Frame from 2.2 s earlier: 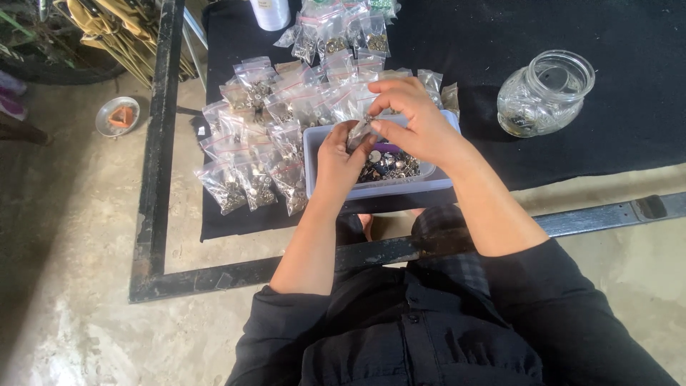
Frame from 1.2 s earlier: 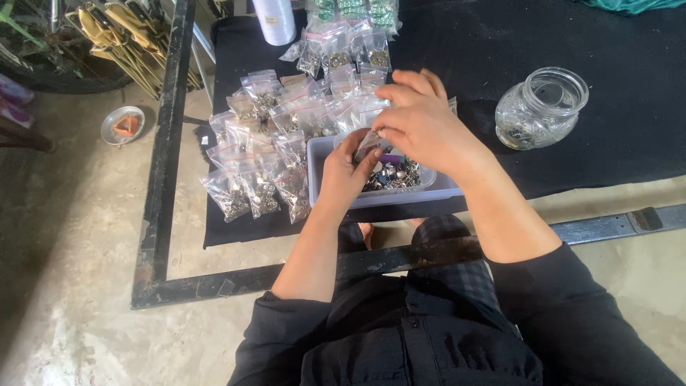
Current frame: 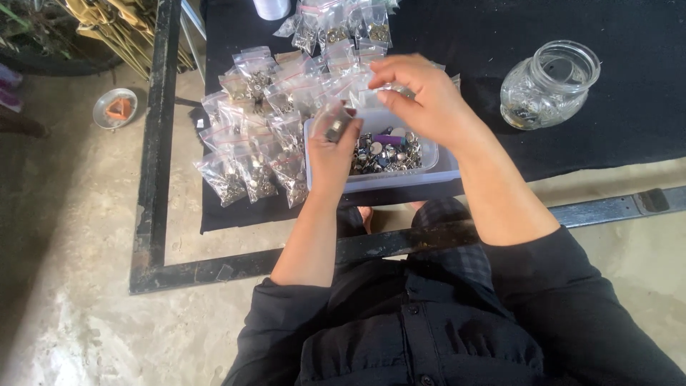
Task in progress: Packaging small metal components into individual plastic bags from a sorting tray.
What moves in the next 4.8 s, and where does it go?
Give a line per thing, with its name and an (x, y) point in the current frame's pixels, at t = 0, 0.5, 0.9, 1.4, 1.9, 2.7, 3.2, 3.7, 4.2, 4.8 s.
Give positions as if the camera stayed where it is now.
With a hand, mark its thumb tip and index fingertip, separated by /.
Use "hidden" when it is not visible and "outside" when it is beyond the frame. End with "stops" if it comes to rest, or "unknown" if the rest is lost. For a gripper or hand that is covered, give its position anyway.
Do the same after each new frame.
small zip bag of silver metal parts: (334, 123) (311, 126) (345, 124) (365, 129) (367, 129) (369, 132) (393, 139) (385, 142) (389, 138) (383, 144)
small silver metal piece: hidden hidden (382, 120) (388, 105) (384, 119) hidden hidden hidden hidden hidden
left hand: (360, 120)/(353, 110) (333, 117)/(314, 102) (371, 125)/(357, 105) (380, 132)/(370, 128) (384, 133)/(374, 112) (390, 145)/(378, 119) (380, 137)/(387, 117) (381, 137)/(382, 131) (378, 133)/(385, 130) (380, 139)/(371, 140)
right hand: (382, 96)/(371, 87) (359, 166)/(355, 167) (390, 118)/(380, 116) (391, 107)/(389, 98) (388, 117)/(381, 109) (397, 124)/(385, 111) (404, 124)/(401, 120) (394, 126)/(392, 122) (404, 130)/(396, 111) (400, 140)/(389, 124)

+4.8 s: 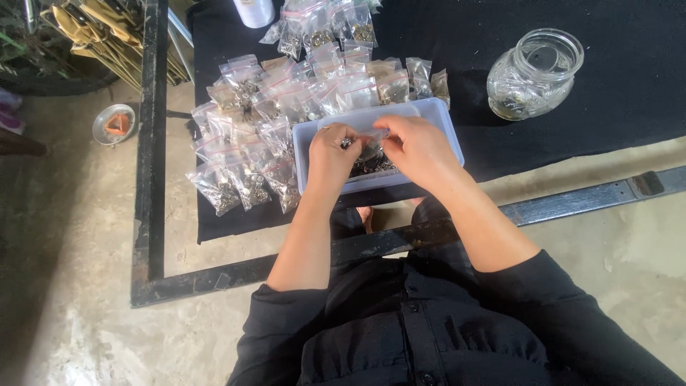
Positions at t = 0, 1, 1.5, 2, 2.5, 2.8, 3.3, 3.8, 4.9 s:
small zip bag of silver metal parts: (370, 145) (371, 149) (371, 151) (366, 149) (366, 149) (369, 128) (345, 128) (319, 124) (341, 125)
left hand: (367, 141)/(358, 141) (373, 139)/(366, 144) (363, 134)/(363, 147) (358, 134)/(358, 151) (355, 131)/(355, 150) (377, 143)/(357, 110) (380, 143)/(359, 131) (343, 123)/(323, 111) (363, 130)/(347, 114)
right hand: (386, 140)/(374, 125) (387, 147)/(380, 145) (385, 158)/(380, 161) (373, 135)/(369, 130) (377, 143)/(376, 141) (383, 130)/(379, 130) (366, 121)/(358, 103) (374, 146)/(361, 149) (378, 125)/(371, 116)

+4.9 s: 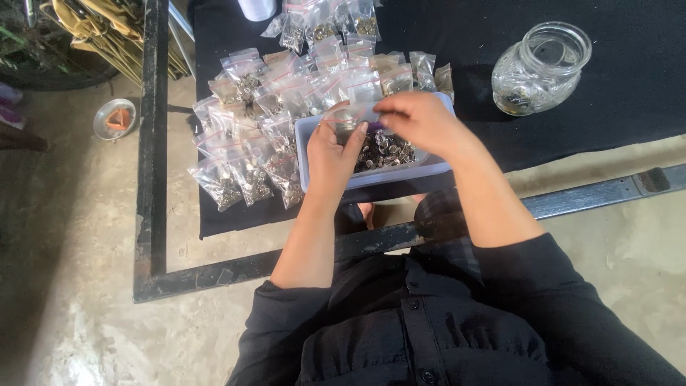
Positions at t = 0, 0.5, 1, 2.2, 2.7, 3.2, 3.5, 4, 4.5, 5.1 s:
small zip bag of silver metal parts: (345, 120) (360, 128) (355, 122) (350, 119) (319, 119) (318, 122) (322, 120) (363, 127) (360, 127) (364, 122)
left hand: (367, 125)/(350, 108) (369, 134)/(361, 111) (376, 134)/(352, 109) (372, 132)/(346, 105) (340, 128)/(318, 117) (346, 119)/(325, 109) (349, 122)/(327, 109) (386, 140)/(359, 109) (384, 138)/(358, 106) (391, 145)/(368, 120)
right hand: (383, 120)/(375, 111) (398, 110)/(397, 101) (391, 112)/(389, 105) (379, 100)/(369, 105) (357, 145)/(360, 145) (372, 146)/(372, 141) (384, 126)/(378, 119) (375, 117)/(376, 100) (373, 135)/(370, 132) (382, 105)/(368, 81)

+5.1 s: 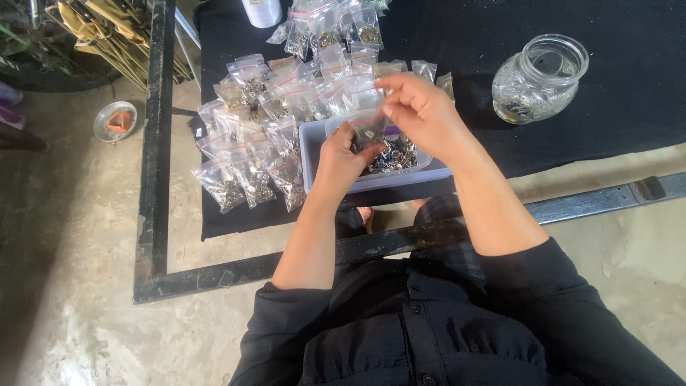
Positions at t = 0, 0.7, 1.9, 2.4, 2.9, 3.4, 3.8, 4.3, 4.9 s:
small zip bag of silver metal parts: (368, 125) (429, 22) hidden hidden hidden hidden hidden hidden hidden
brownish zip bag of metal parts: hidden hidden hidden (418, 77) (428, 47) (423, 77) stops
clear zip bag of gray metal parts: hidden hidden hidden hidden hidden hidden hidden (410, 45) (404, 73)
left hand: (394, 149)/(371, 124) (350, 122)/(344, 99) (346, 120)/(349, 102) (346, 119)/(350, 102) (350, 119)/(352, 105) (352, 120)/(354, 106) (351, 119)/(355, 103) (354, 118)/(357, 107) (374, 133)/(357, 102)
right hand: (386, 109)/(373, 85) (444, 8)/(438, 10) (409, 61)/(408, 55) (422, 73)/(417, 60) (434, 36)/(435, 35) (435, 62)/(418, 66) (411, 64)/(402, 63) (411, 51)/(412, 47) (404, 71)/(404, 58)

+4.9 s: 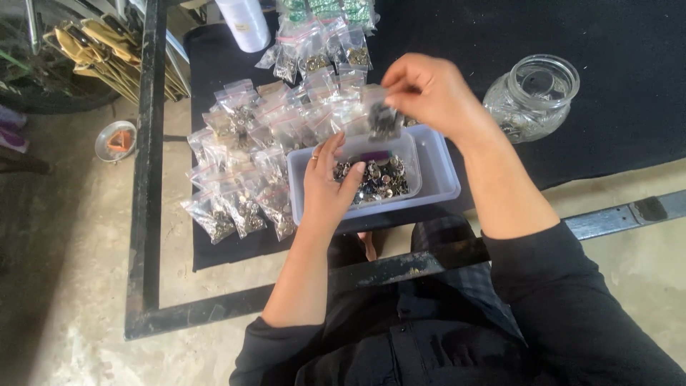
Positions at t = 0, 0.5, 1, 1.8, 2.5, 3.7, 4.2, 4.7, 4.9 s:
small zip bag of silver metal parts: hidden hidden hidden hidden hidden (418, 63) (385, 72) (401, 77) (401, 77)
clear zip bag of gray metal parts: (382, 113) (411, 99) (399, 105) (388, 115) stops
small clear zip bag of metal parts: hidden hidden hidden (388, 62) (384, 78) stops
left hand: (359, 165)/(341, 133) (355, 164)/(339, 134) (354, 163)/(341, 135) (354, 158)/(343, 132) (368, 168)/(365, 149) (368, 169)/(370, 158) stops
right hand: (387, 102)/(385, 90) (416, 82)/(409, 71) (403, 91)/(397, 85) (389, 58)/(390, 30) (389, 87)/(374, 71) (438, 46)/(433, 50) (395, 84)/(391, 71) (434, 90)/(409, 92) (417, 107)/(411, 107)

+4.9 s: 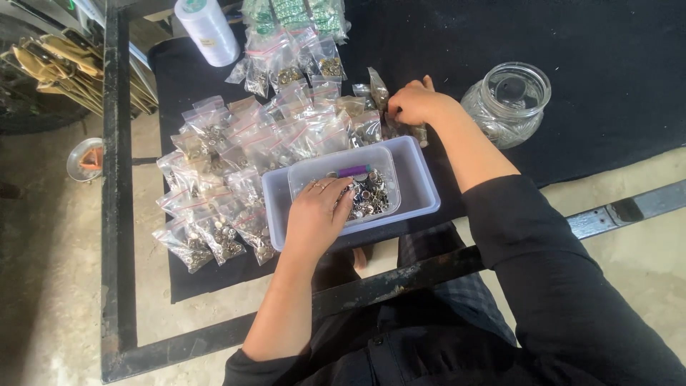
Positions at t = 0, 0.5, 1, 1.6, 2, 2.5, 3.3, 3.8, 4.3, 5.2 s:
zip bag of dark metal buttons: hidden (386, 112) (329, 189) (335, 199) (330, 197) (307, 180) (286, 173) (300, 180) (333, 186) (338, 197)
left hand: (350, 194)/(350, 183) (347, 193)/(347, 173) (355, 205)/(353, 190) (364, 210)/(356, 196) (355, 205)/(347, 196) (319, 184)/(319, 161) (258, 189)/(279, 150) (282, 188)/(305, 159) (326, 201)/(333, 173) (329, 200)/(346, 181)
right hand: (394, 118)/(389, 118) (397, 94)/(398, 99) (335, 168)/(330, 162) (348, 199)/(346, 192) (341, 184)/(339, 182) (354, 159)/(346, 156) (352, 186)/(357, 194) (351, 186)/(351, 185) (345, 169)/(338, 168) (340, 182)/(335, 180)

